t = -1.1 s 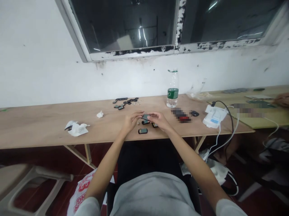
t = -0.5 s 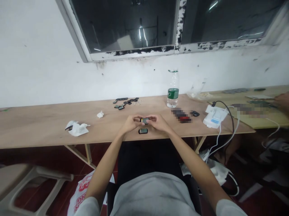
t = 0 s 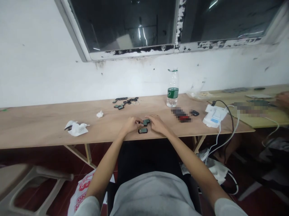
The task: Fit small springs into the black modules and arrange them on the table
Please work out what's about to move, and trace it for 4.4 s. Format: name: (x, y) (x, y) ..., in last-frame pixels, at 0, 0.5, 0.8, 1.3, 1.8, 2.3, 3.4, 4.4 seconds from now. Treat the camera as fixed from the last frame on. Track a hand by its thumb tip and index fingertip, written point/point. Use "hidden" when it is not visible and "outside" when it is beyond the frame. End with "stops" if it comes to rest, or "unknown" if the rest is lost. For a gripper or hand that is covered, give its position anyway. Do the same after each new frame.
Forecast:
black module with gray-green face: (147, 122) (146, 122) (147, 122) (150, 116) (149, 114) (151, 113) (147, 115) (144, 117)
left hand: (143, 125)/(144, 124) (145, 132)/(146, 128) (145, 134)/(145, 130) (148, 130)/(148, 127) (139, 124)/(140, 123) (139, 124)/(140, 124) (142, 116)/(144, 115) (144, 119)/(144, 118)
right hand: (152, 122)/(143, 117) (149, 124)/(144, 124) (149, 124)/(146, 124) (150, 119)/(148, 115) (149, 116)/(150, 113) (151, 116)/(151, 112) (145, 117)/(146, 113) (145, 120)/(144, 114)

